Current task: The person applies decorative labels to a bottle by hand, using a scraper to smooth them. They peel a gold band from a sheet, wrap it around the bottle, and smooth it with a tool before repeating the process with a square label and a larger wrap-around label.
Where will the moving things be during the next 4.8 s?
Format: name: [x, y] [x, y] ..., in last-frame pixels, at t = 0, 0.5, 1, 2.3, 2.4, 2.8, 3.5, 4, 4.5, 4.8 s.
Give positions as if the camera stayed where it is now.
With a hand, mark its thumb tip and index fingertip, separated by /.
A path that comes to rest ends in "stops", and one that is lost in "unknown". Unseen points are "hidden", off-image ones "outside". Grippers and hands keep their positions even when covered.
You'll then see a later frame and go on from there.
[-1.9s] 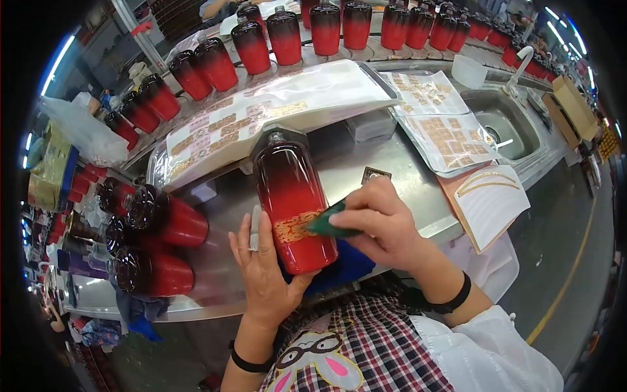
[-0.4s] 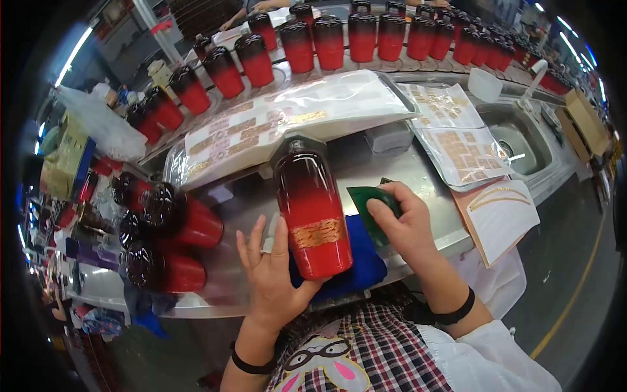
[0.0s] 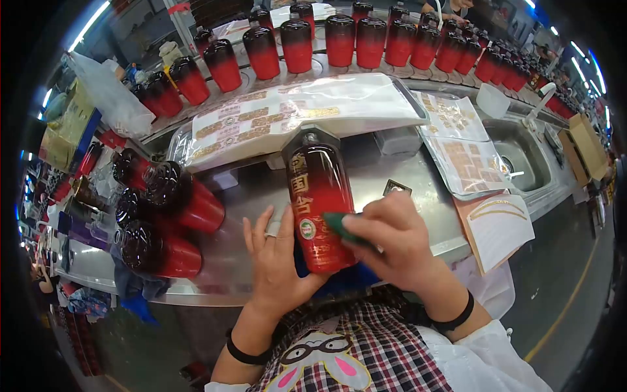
green plastic scraper: [345, 228] [333, 260] [338, 273] [365, 234] stops
left hand: [332, 265]/[291, 206] [335, 266]/[287, 208] [336, 269]/[289, 211] [295, 215]/[287, 191] [286, 217]/[288, 195] [292, 230]/[288, 205] [290, 242]/[293, 233] [298, 231]/[294, 235] [344, 270]/[308, 227] [333, 269]/[279, 227]
right hand: [353, 245]/[348, 224] [343, 269]/[335, 250] [345, 271]/[335, 251] [367, 220]/[365, 218] stops

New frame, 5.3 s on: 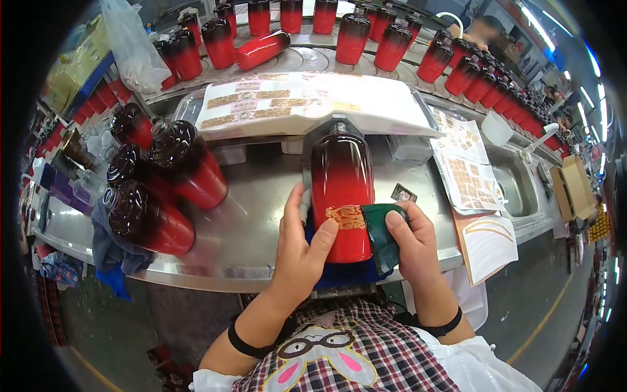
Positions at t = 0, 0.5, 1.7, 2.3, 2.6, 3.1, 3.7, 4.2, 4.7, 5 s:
green plastic scraper: [383, 232] [381, 231] [417, 243] hidden hidden hidden [427, 242] [409, 241] [416, 241] [412, 247]
thin gold band strip: [488, 229] [488, 229] [488, 229] [488, 229] [484, 228] [484, 226] [444, 243] [359, 269] [372, 270] [370, 277]
left hand: [333, 225]/[301, 190] [365, 264]/[336, 209] [352, 259]/[312, 200] [360, 260]/[317, 198] [361, 259]/[318, 199] [355, 257]/[323, 205] [356, 271]/[333, 215] [345, 272]/[334, 260] [337, 271]/[312, 225] [373, 293]/[372, 255]
right hand: [388, 213]/[382, 215] [386, 211]/[379, 213] [417, 251]/[420, 230] [494, 250]/[491, 239] [492, 242]/[489, 231] [485, 235]/[488, 232] [435, 266]/[438, 262] [386, 274]/[391, 269] [392, 276]/[395, 272] [383, 284]/[385, 278]

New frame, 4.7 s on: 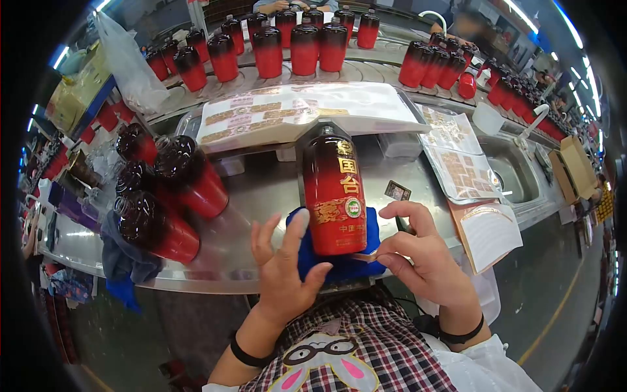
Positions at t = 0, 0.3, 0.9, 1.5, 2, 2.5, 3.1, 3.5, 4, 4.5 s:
green plastic scraper: [403, 225] [396, 229] [383, 220] [386, 223] [393, 228] [398, 234] [398, 235] [399, 235] [397, 242] hidden
thin gold band strip: [362, 257] [355, 263] [328, 246] [329, 246] [325, 245] [332, 245] [342, 246] [341, 244] [341, 244] [351, 243]
left hand: [330, 262]/[303, 219] [362, 276]/[359, 241] [309, 250]/[306, 251] [310, 244]/[300, 233] [331, 253]/[300, 211] [307, 235]/[299, 205] [326, 244]/[300, 207] [322, 241]/[301, 206] [322, 263]/[319, 254] [313, 244]/[301, 226]
right hand: [382, 262]/[385, 258] [372, 268]/[372, 261] [366, 249]/[369, 247] [370, 248]/[373, 245] [374, 249]/[377, 246] [377, 249]/[381, 245] [375, 248]/[381, 245] [378, 247]/[383, 244] [377, 250]/[380, 249] [379, 247]/[381, 250]

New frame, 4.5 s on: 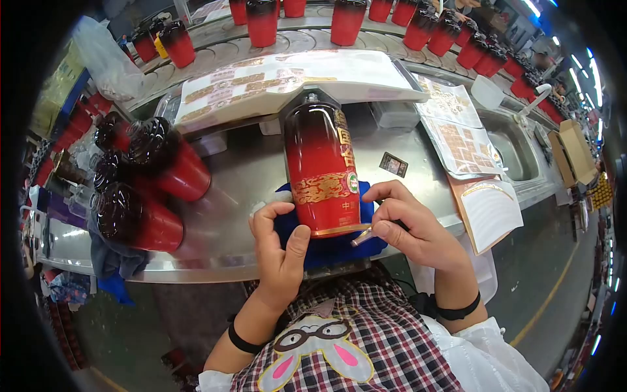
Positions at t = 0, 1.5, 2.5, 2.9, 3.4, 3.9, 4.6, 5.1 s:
red and black bottle with gold labels: [322, 167] [329, 164] [334, 164] stops
thin gold band strip: [343, 229] [358, 228] stops
left hand: [301, 227]/[287, 207] [320, 256]/[330, 258] [331, 251]/[344, 250] [327, 254]/[337, 252] [324, 255]/[337, 255] [328, 254]/[339, 254] [326, 252]/[338, 253] [330, 251]/[343, 250]
right hand: [376, 230]/[378, 232] [386, 229]/[388, 230] [386, 230]/[392, 229] [390, 227]/[387, 228] [387, 224]/[388, 224] [381, 223]/[388, 226] stops

